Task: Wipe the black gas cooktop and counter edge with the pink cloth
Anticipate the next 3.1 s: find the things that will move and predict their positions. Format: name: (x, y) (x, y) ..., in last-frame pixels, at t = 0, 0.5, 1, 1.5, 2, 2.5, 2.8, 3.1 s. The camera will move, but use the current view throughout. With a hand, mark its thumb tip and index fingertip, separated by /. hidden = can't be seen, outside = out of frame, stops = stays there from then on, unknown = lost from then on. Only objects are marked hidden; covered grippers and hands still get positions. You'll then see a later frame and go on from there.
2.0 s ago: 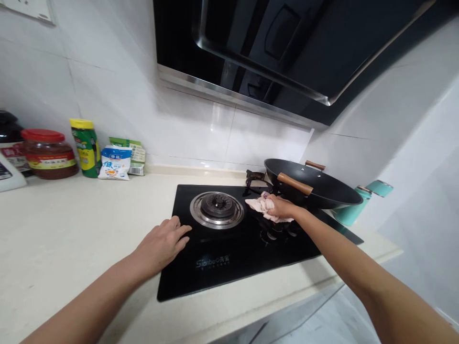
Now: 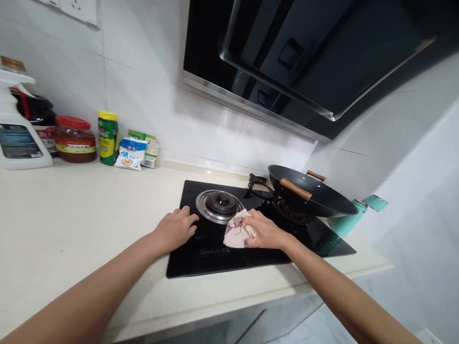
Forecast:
pink cloth: (238, 230) (274, 263) (330, 256) (257, 259) (247, 283) (257, 279) (279, 277) (246, 277)
left hand: (194, 225)/(196, 221) (195, 224)/(196, 218) (194, 223)/(195, 217) (195, 222)/(194, 215) (253, 278)/(250, 247) (295, 307)/(282, 274) (313, 302)/(297, 279) (275, 289)/(264, 273)
right hand: (248, 246)/(244, 231) (290, 279)/(281, 262) (334, 264)/(331, 255) (258, 277)/(257, 261) (237, 325)/(234, 264) (298, 250)/(291, 250) stops

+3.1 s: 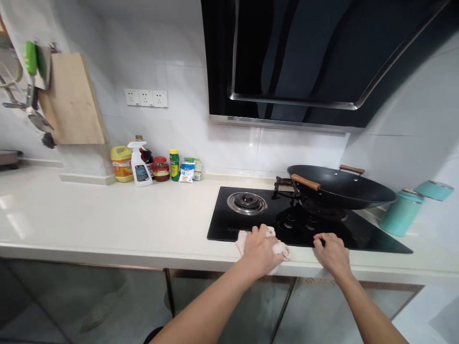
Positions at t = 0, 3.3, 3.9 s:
pink cloth: (261, 247) hidden (139, 228)

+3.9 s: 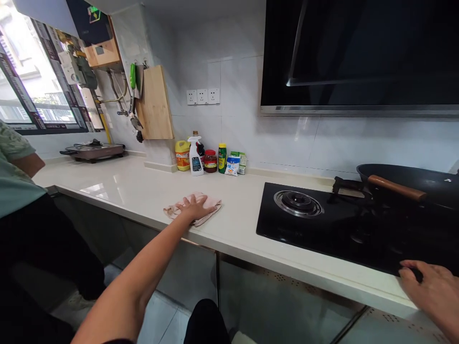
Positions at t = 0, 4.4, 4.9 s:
pink cloth: (195, 208) (230, 243) (191, 233)
left hand: (218, 207)/(206, 198) (247, 240)/(255, 226) (198, 227)/(203, 222)

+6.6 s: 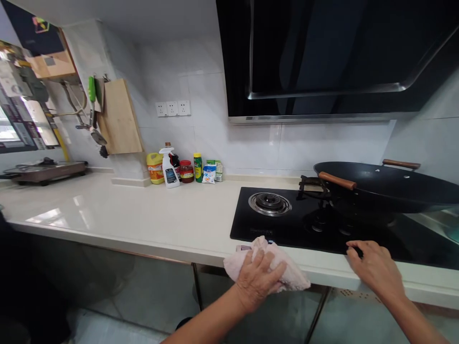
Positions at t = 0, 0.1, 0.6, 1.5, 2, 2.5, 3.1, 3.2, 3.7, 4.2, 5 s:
pink cloth: (268, 266) (255, 264) (217, 230) (240, 209) (240, 194) (262, 187) (288, 192) (290, 193) (294, 205) (279, 213) (248, 205)
left hand: (281, 283)/(282, 265) (268, 279)/(269, 262) (215, 215)/(218, 213) (254, 207)/(249, 199) (252, 190)/(247, 187) (274, 187)/(270, 185) (298, 199)/(296, 195) (303, 200)/(302, 195) (309, 212)/(309, 205) (289, 221)/(289, 212) (257, 202)/(254, 201)
right hand: (350, 249)/(347, 246) (351, 250)/(347, 246) (348, 247)/(344, 244) (378, 247)/(376, 245) (377, 247)/(376, 245) (377, 245)/(375, 244) (379, 243)/(377, 243) (383, 244)/(377, 243) (384, 245)/(378, 245) stops

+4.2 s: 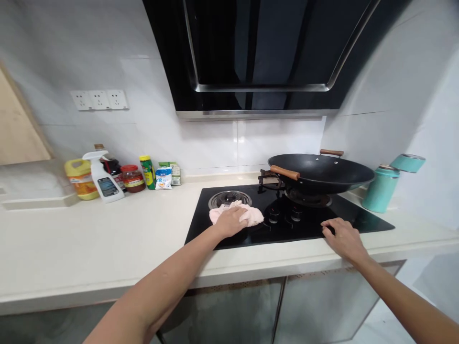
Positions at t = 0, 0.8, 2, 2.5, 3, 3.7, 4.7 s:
pink cloth: (237, 214) (207, 210) hidden (243, 193) (242, 201) (239, 225) (236, 229)
left hand: (247, 221)/(248, 212) (216, 206)/(214, 205) unknown

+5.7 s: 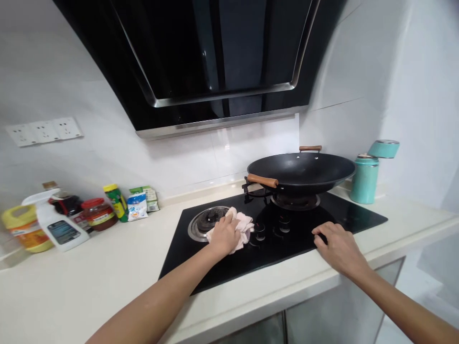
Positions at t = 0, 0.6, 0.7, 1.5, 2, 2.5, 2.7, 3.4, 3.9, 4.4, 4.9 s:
pink cloth: (235, 228) (241, 200) (241, 200) (240, 230) (204, 288) (170, 298) (169, 293) (179, 272) (207, 276) (238, 229) (238, 240)
left hand: (237, 230)/(241, 222) (247, 195)/(242, 192) (251, 197)/(245, 193) (250, 230)/(253, 223) (206, 294)/(213, 270) (171, 297)/(174, 274) (173, 292)/(175, 271) (186, 261)/(184, 250) (216, 269)/(216, 256) (238, 221)/(238, 215) (250, 236)/(249, 228)
right hand: (318, 235)/(313, 235) (318, 233)/(313, 234) (317, 233)/(313, 234) (320, 233)/(316, 234) (319, 235)/(315, 231) (318, 237)/(313, 228) (315, 237)/(313, 227) (308, 238)/(314, 228) stops

